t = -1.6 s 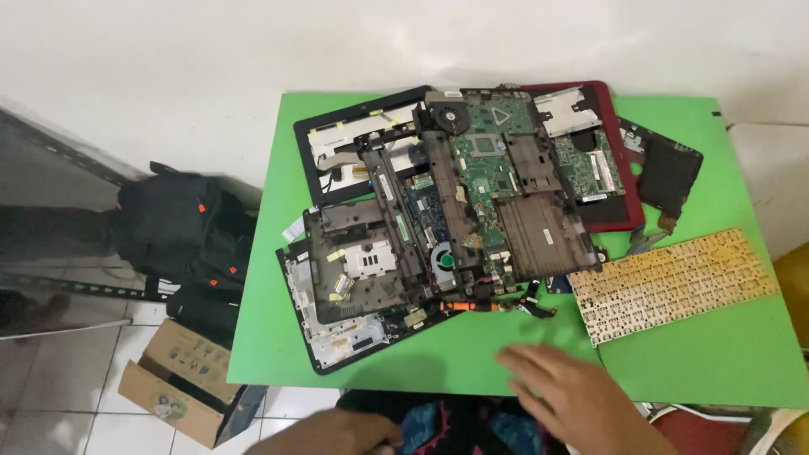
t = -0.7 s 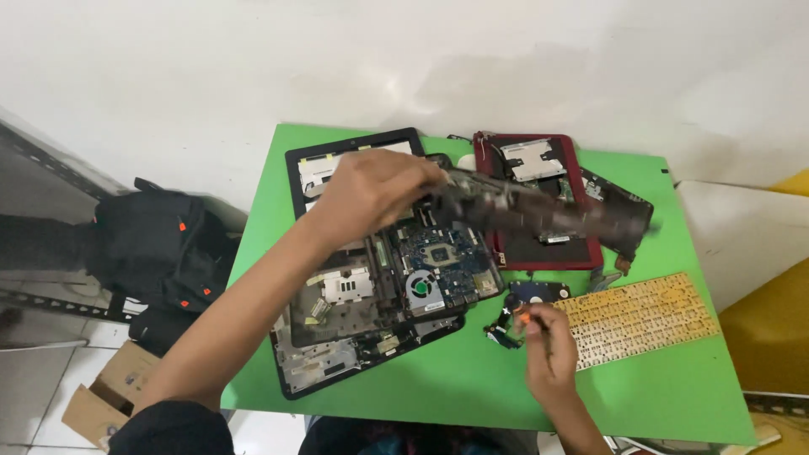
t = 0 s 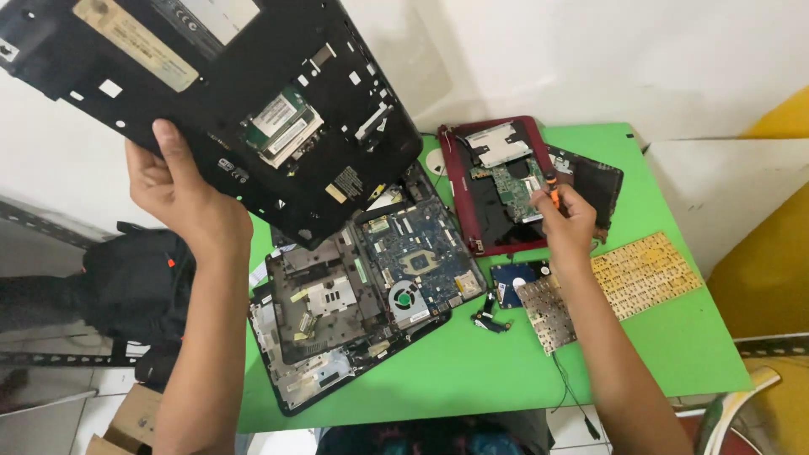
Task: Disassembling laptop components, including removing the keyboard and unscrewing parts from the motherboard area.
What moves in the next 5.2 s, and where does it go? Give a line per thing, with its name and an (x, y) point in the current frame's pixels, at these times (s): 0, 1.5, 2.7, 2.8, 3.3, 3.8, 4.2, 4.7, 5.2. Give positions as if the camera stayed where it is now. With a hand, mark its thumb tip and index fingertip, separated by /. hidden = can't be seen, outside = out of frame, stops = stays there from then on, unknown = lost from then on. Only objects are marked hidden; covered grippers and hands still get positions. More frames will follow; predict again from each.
black laptop base with green motherboard: (227, 107) (384, 196) (379, 192) (380, 194) (391, 185) (400, 174) stops
orange and black screwdriver: (554, 192) (489, 247) stops
silver metal hard drive caddy: (498, 144) (498, 144) (492, 145) (493, 144) (563, 133) (427, 273) (407, 272) stops
small black cloth: (597, 187) (597, 187) (516, 173) (517, 172) (601, 174) (472, 248) (455, 249) (441, 261) (446, 286)
left hand: (196, 152)/(206, 152) (385, 245)/(394, 221) (412, 293)/(417, 236) (413, 294)/(417, 236) (423, 256)/(436, 212) (382, 230)/(399, 224) (404, 288)/(404, 254) (392, 283)/(409, 271) (393, 283)/(409, 268)
right hand: (533, 196)/(534, 201) (497, 256)/(498, 229) (508, 150)/(528, 147) (504, 153)/(528, 155) (594, 136)/(608, 140) (440, 253)/(441, 235) (431, 247)/(434, 220) (436, 259)/(425, 244) (433, 286)/(428, 280)

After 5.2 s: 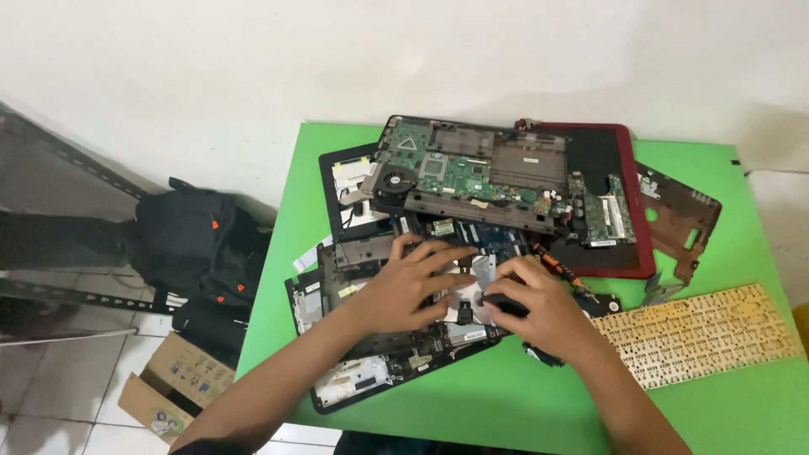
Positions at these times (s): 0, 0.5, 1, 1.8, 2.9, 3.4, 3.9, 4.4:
silver metal hard drive caddy: (469, 291) (468, 289) (470, 289) (475, 282) (481, 279) (481, 282) (474, 281) (460, 283)
small black cloth: (506, 305) (502, 286) (492, 281) (530, 278) (539, 277) (538, 277) (509, 289) (472, 269)
left hand: (454, 296)/(473, 283) (452, 296)/(473, 277) (458, 310)/(467, 263) (458, 295)/(472, 270) (457, 293)/(468, 264) (457, 295)/(467, 264) (458, 299)/(460, 265) (462, 311)/(462, 251)
right hand: (492, 303)/(487, 295) (493, 288)/(490, 270) (480, 286)/(483, 263) (507, 282)/(508, 261) (511, 281)/(516, 269) (517, 279)/(518, 262) (501, 283)/(493, 273) (468, 266)/(463, 258)

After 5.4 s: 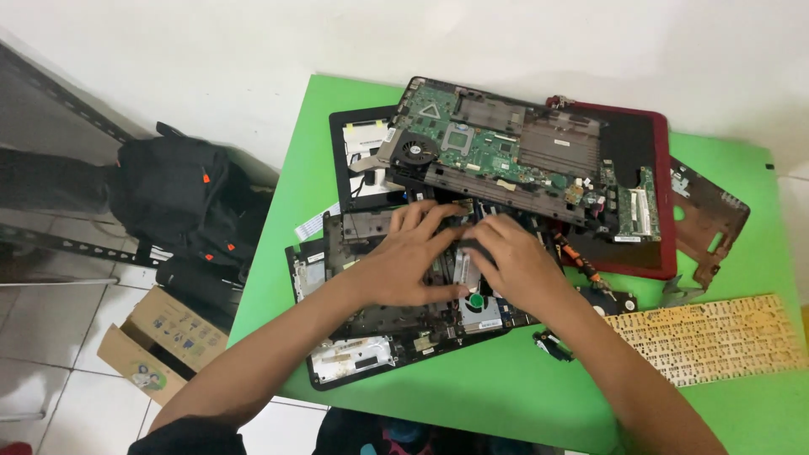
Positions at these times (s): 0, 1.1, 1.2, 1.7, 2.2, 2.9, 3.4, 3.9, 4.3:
small black cloth: (478, 250) (480, 250) (481, 247) (481, 252) (476, 280) (480, 241) (476, 237) (486, 248) (487, 271)
left hand: (470, 293)/(469, 240) (473, 295)/(475, 233) (473, 297)/(474, 230) (465, 297)/(474, 217) (463, 298)/(471, 206) (462, 298)/(466, 199) (463, 298)/(465, 212) stops
right hand: (471, 250)/(467, 241) (487, 256)/(469, 248) (490, 248)/(471, 246) (479, 252)/(478, 251) (466, 279)/(462, 277) (469, 238)/(466, 225) (473, 237)/(472, 229) (482, 245)/(482, 235) (485, 275)/(480, 265)

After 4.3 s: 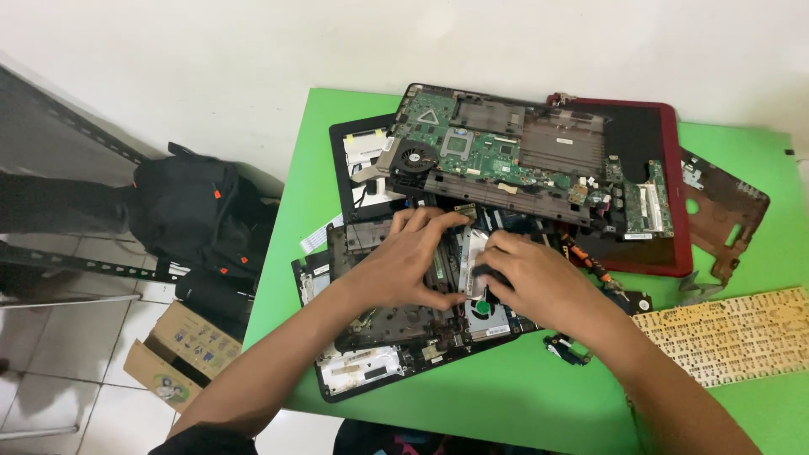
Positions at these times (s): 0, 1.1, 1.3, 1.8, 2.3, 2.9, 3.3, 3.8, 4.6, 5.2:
small black cloth: (490, 276) (493, 271) (488, 298) (496, 282) (506, 274) (500, 276) (504, 260) (505, 292) (498, 309) (497, 314)
left hand: (466, 305)/(465, 223) (468, 304)/(472, 238) (466, 303)/(470, 243) (465, 300)/(472, 247) (461, 299)/(471, 248) (459, 306)/(470, 252) (453, 307)/(463, 256) (453, 305)/(460, 264) stops
right hand: (488, 280)/(483, 270) (486, 272)/(487, 260) (478, 302)/(475, 290) (492, 286)/(485, 277) (496, 280)/(490, 268) (491, 277)/(486, 271) (496, 262)/(492, 252) (500, 298)/(486, 290) (492, 313)/(478, 295) (497, 317)/(479, 307)

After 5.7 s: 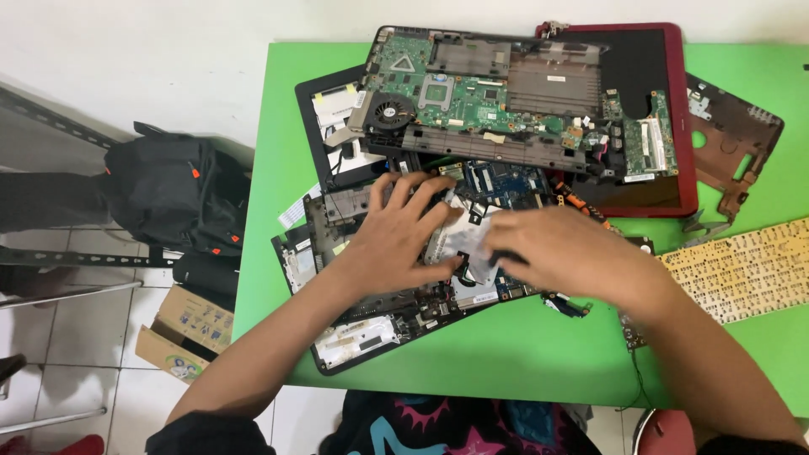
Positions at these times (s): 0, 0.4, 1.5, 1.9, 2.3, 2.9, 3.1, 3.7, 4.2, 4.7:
silver metal hard drive caddy: (468, 236) (468, 236) (467, 235) (467, 236) (466, 235) (467, 240) (468, 238) (471, 246) (484, 197) (467, 232)
small black cloth: (507, 258) (508, 262) (509, 251) (507, 254) (503, 247) (496, 213) (500, 216) (547, 206) (569, 196) (535, 203)
left hand: (461, 256)/(448, 225) (461, 257)/(447, 227) (462, 260)/(445, 228) (460, 259)/(446, 228) (461, 257)/(448, 228) (460, 259)/(447, 230) (461, 260)/(447, 230) (457, 250)/(438, 218) (471, 226)/(469, 234) (466, 267)/(454, 211)
right hand: (504, 266)/(486, 254) (508, 272)/(496, 256) (506, 257)/(495, 244) (505, 264)/(490, 247) (502, 253)/(488, 235) (489, 218)/(494, 207) (492, 224)/(496, 206) (532, 210)/(531, 192) (553, 202)/(550, 182) (520, 211)/(519, 196)

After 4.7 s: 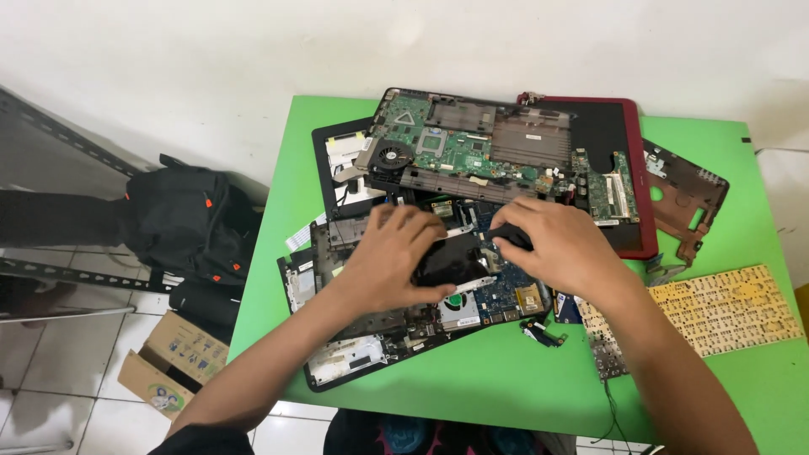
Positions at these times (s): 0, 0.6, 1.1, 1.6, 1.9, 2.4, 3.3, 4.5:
silver metal hard drive caddy: (453, 260) (456, 272) (467, 282) (454, 282) (452, 282) (452, 292) (459, 287) (451, 300)
small black cloth: (511, 236) (485, 259) (484, 248) (445, 285) (439, 284) (448, 279) (470, 251) (447, 278)
left hand: (450, 292)/(441, 242) (447, 280)/(435, 244) (436, 277)/(443, 249) (425, 255)/(447, 254) (425, 251)/(442, 260) (428, 271)/(450, 246) (432, 283)/(448, 242) (433, 273)/(448, 255)
right hand: (498, 242)/(498, 230) (474, 268)/(470, 259) (478, 252)/(476, 238) (436, 287)/(434, 279) (434, 285)/(430, 277) (441, 279)/(442, 275) (465, 254)/(471, 250) (449, 277)/(451, 274)

